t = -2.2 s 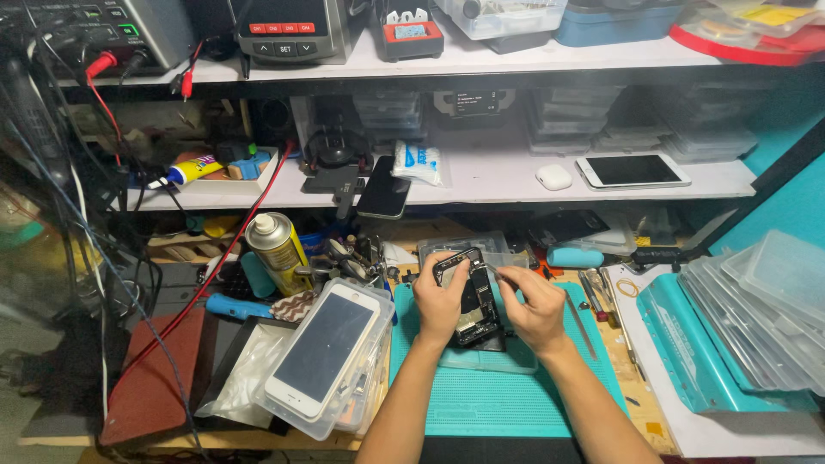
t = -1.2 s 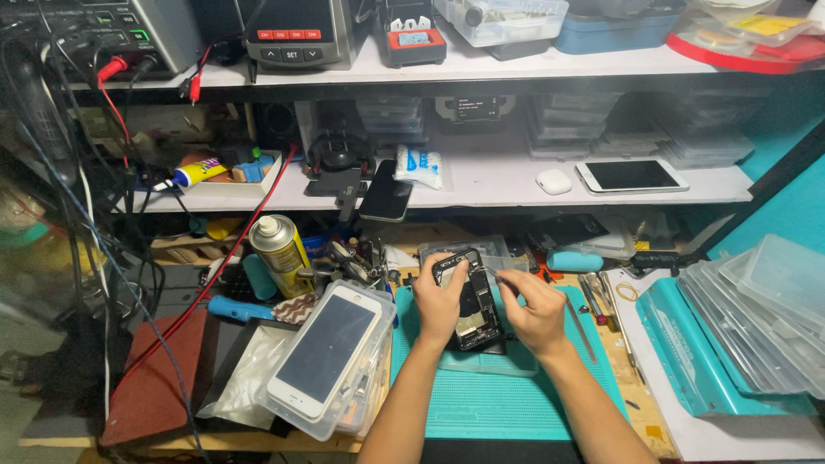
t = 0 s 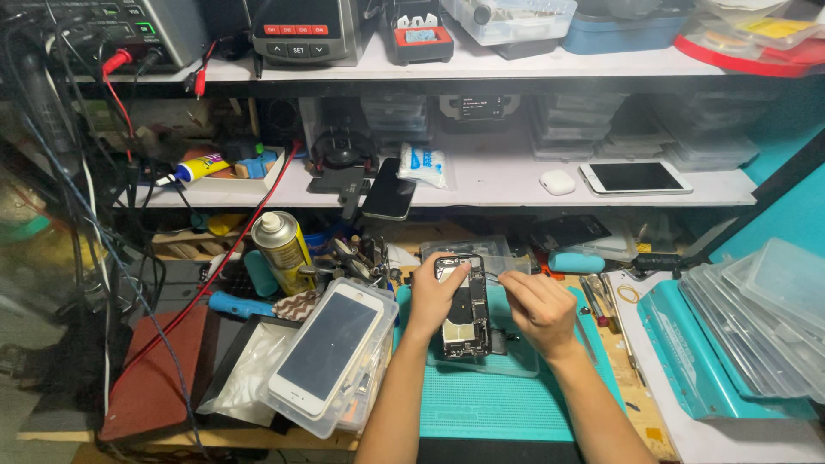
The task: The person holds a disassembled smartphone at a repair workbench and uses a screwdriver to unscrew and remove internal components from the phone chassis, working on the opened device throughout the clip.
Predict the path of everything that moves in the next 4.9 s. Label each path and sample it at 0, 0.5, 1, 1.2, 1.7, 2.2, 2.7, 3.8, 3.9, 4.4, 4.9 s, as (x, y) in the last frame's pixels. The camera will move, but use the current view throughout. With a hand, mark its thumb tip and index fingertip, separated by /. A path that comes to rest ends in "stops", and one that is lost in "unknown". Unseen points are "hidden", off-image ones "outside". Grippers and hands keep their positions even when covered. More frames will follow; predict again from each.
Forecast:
opened black smartphone chassis: (464, 307) (463, 306) (465, 305) (465, 307) (466, 307) (466, 308) (472, 305) (477, 315) (477, 315) (453, 295) (467, 270)
metal tweezers: (500, 280) (500, 280) (512, 286) (512, 286) (512, 288) (513, 285) (523, 282) (517, 279) (517, 279) (502, 297) (527, 281)
left hand: (467, 266)/(461, 262) (469, 266)/(461, 259) (472, 268)/(465, 261) (472, 269)/(464, 262) (473, 268)/(466, 262) (476, 271)/(468, 265) (473, 265)/(465, 260) (484, 275)/(474, 275) (485, 274)/(475, 275) (440, 256)/(431, 258) (481, 275)/(482, 271)
right hand: (509, 287)/(503, 276) (509, 286)/(505, 276) (509, 284)/(509, 276) (509, 284)/(508, 275) (511, 284)/(507, 276) (510, 286)/(510, 277) (506, 284)/(511, 267) (495, 283)/(492, 285) (495, 284)/(491, 285) (480, 312)/(477, 291) (499, 289)/(500, 267)

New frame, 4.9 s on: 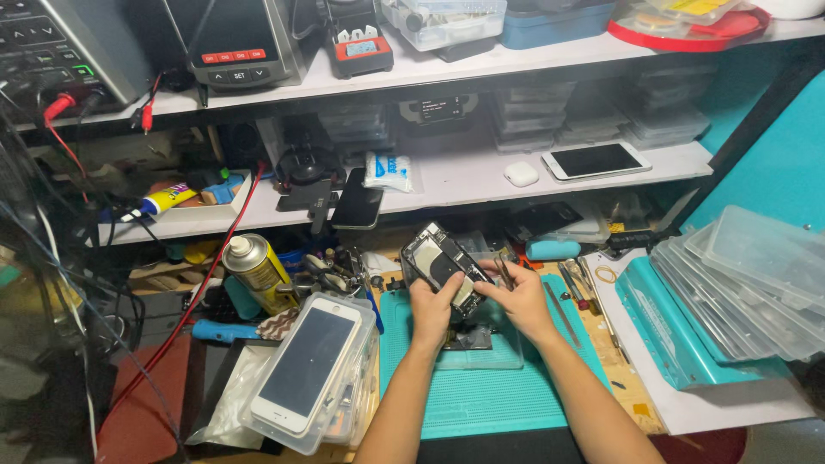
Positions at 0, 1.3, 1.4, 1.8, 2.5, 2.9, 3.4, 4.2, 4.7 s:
metal tweezers: (505, 275) (486, 287) (487, 287) (493, 287) (487, 284) (486, 289) (482, 287) (496, 288) (491, 289)
left hand: (460, 273)/(460, 269) (438, 265)/(436, 264) (437, 265)/(436, 265) (444, 266)/(444, 268) (441, 266)/(442, 266) (445, 265)/(444, 264) (447, 266)/(444, 267) (458, 274)/(458, 268) (454, 272)/(452, 267)
right hand: (478, 285)/(478, 263) (476, 291)/(467, 278) (475, 290)/(467, 278) (479, 286)/(477, 277) (477, 290)/(471, 278) (481, 290)/(475, 280) (481, 292)/(475, 282) stops

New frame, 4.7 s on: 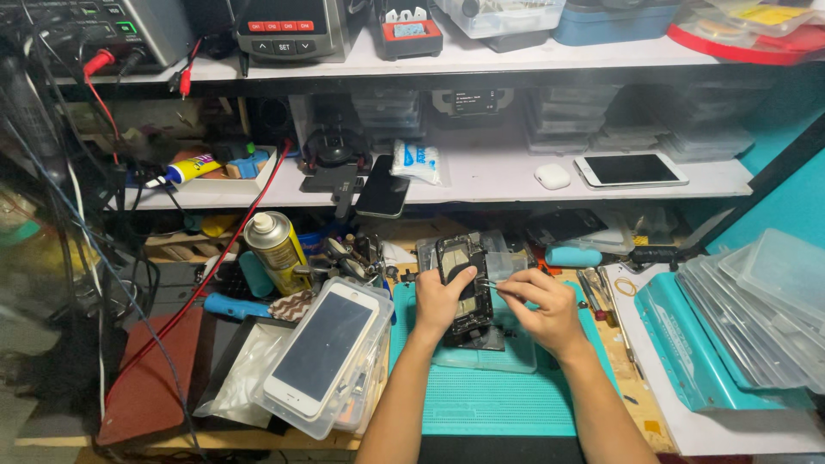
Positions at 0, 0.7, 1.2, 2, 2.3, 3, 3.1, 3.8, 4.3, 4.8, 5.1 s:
opened black smartphone chassis: (464, 281) (467, 283) (467, 285) (461, 273) (462, 269) (453, 263) (453, 263) (457, 265) (450, 264) (456, 266) (461, 269)
metal tweezers: (511, 291) (515, 293) (517, 292) (532, 278) (538, 276) (505, 287) (505, 287) (511, 287) (509, 290) (515, 289) (501, 300)
narrow phone logic board: hidden hidden hidden hidden hidden (467, 254) (467, 254) (472, 255) (465, 255) (472, 260) (481, 264)
left hand: (472, 270)/(470, 266) (476, 272)/(473, 267) (476, 272)/(475, 268) (476, 271)/(472, 258) (470, 268)/(469, 258) (460, 261)/(459, 259) (460, 261)/(460, 260) (465, 262)/(466, 263) (457, 259)/(456, 260) (463, 263)/(461, 255) (473, 268)/(471, 261)
right hand: (504, 294)/(501, 285) (505, 293)/(503, 287) (505, 293)/(505, 285) (518, 275)/(520, 261) (525, 268)/(525, 255) (499, 287)/(502, 279) (498, 288)/(501, 279) (503, 286)/(506, 279) (500, 288)/(502, 284) (503, 291)/(506, 282) (488, 297)/(493, 277)

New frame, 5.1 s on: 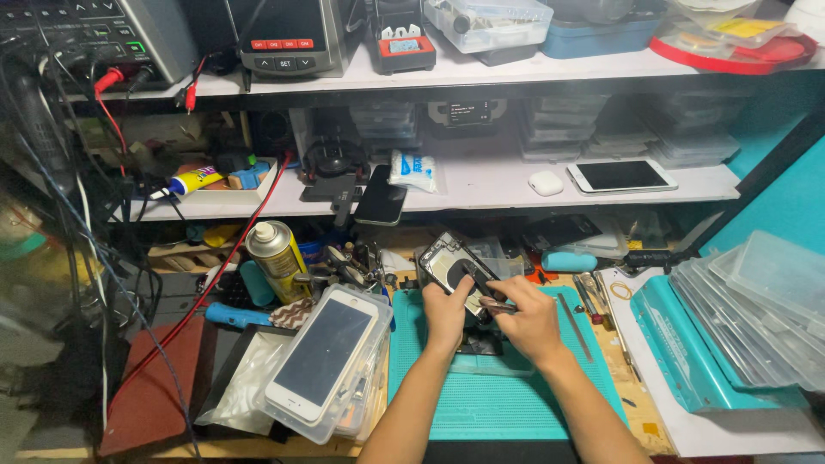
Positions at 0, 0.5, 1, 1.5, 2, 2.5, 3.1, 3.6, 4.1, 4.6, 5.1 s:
opened black smartphone chassis: (459, 276) (452, 272) (430, 275) (431, 277) (463, 265) (462, 277) (463, 275) (468, 274) (449, 283) (442, 280) (437, 278)
metal tweezers: (499, 305) (536, 268) (502, 338) (491, 352) (529, 303) (523, 275) (546, 277) (549, 282) (574, 288) hidden hidden
narrow phone logic board: (478, 271) (512, 264) (486, 343) (472, 346) (493, 354) stops
precision screwdriver: hidden hidden hidden hidden hidden hidden hidden hidden (548, 345) (549, 345) (548, 312)
left hand: (471, 274)/(469, 268) (462, 270)/(460, 274) (437, 275)/(440, 282) (439, 277)/(440, 271) (468, 265)/(463, 255) (466, 276)/(462, 268) (464, 280)/(464, 267) (489, 292)/(492, 280) (483, 295)/(488, 287) (478, 291)/(483, 278) (476, 288)/(478, 276)
right hand: (486, 303)/(490, 282) (513, 274)/(513, 276) (508, 350)/(505, 338) (505, 365)/(504, 349) (522, 307)/(514, 299) (504, 294)/(508, 269) (521, 281)/(516, 279) (521, 289)/(518, 282) (563, 287)/(564, 281) (547, 329)/(557, 327) (542, 317)/(555, 318)

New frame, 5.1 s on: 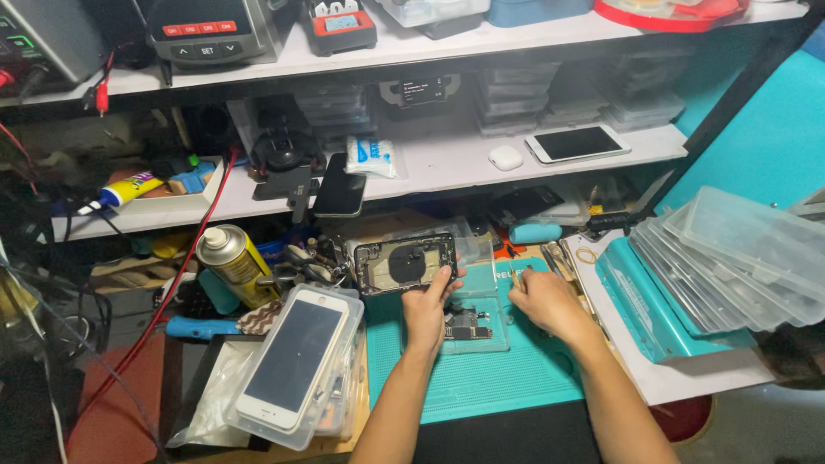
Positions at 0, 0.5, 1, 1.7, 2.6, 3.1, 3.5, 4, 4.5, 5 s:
opened black smartphone chassis: (406, 263) (408, 267) (412, 269) (427, 273) (430, 270) (429, 268) (428, 269) (426, 270) (426, 269) (433, 264)
precision screwdriver: (518, 284) (486, 276) (487, 275) (494, 269) (496, 268) (496, 271) stops
left hand: (446, 269)/(447, 256) (444, 269)/(451, 268) (446, 271)/(451, 270) (451, 271)/(457, 270) (454, 271)/(458, 268) (454, 270)/(459, 270) (454, 271)/(459, 269) (452, 271)/(458, 269) (451, 270)/(457, 270) (453, 273)/(458, 278)
right hand: (513, 289)/(526, 289) (480, 275)/(478, 262) (479, 274)/(477, 261) (480, 271)/(480, 264) (481, 268)/(482, 257) (480, 270)/(479, 261) (482, 269)/(478, 271) stops

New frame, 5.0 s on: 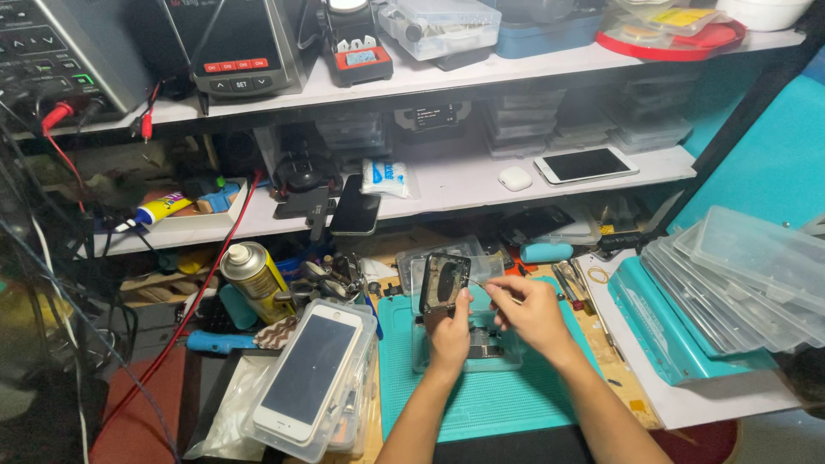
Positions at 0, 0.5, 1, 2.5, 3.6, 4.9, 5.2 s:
opened black smartphone chassis: (445, 284) (435, 278) (436, 269) (437, 273) (427, 271) stops
precision screwdriver: (508, 295) (497, 292) (492, 286) (500, 292) (511, 292) (498, 299) (498, 299)
left hand: (464, 292)/(470, 298) (457, 288)/(462, 290) (453, 280)/(457, 283) (456, 286)/(461, 285) stops

